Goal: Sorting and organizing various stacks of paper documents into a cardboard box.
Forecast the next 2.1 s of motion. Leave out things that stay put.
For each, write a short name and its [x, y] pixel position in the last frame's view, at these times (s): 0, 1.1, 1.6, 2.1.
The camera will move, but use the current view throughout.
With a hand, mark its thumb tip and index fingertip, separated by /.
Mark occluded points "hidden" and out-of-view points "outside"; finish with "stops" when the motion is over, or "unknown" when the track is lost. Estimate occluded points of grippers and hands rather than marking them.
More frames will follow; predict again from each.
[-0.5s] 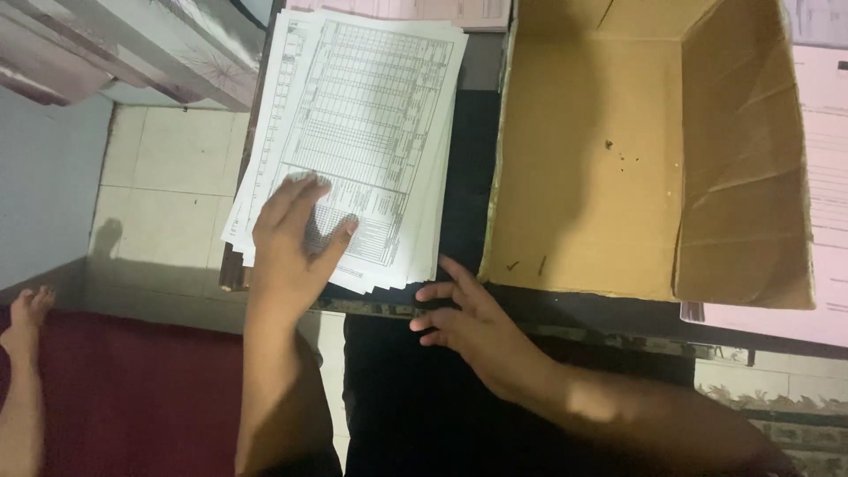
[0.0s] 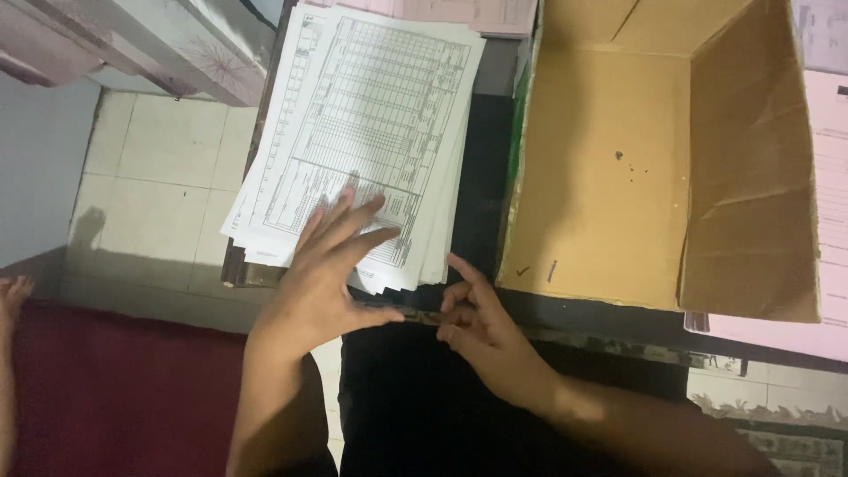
bunch of white printed forms: [371, 152] [396, 247] [380, 227] [465, 255]
left hand: [402, 319]/[395, 233] [404, 380]/[416, 348] [288, 294]/[302, 282] [348, 283]/[361, 227]
right hand: [448, 334]/[447, 262] [453, 292]/[424, 278] [445, 333]/[416, 283] [598, 329]/[605, 224]

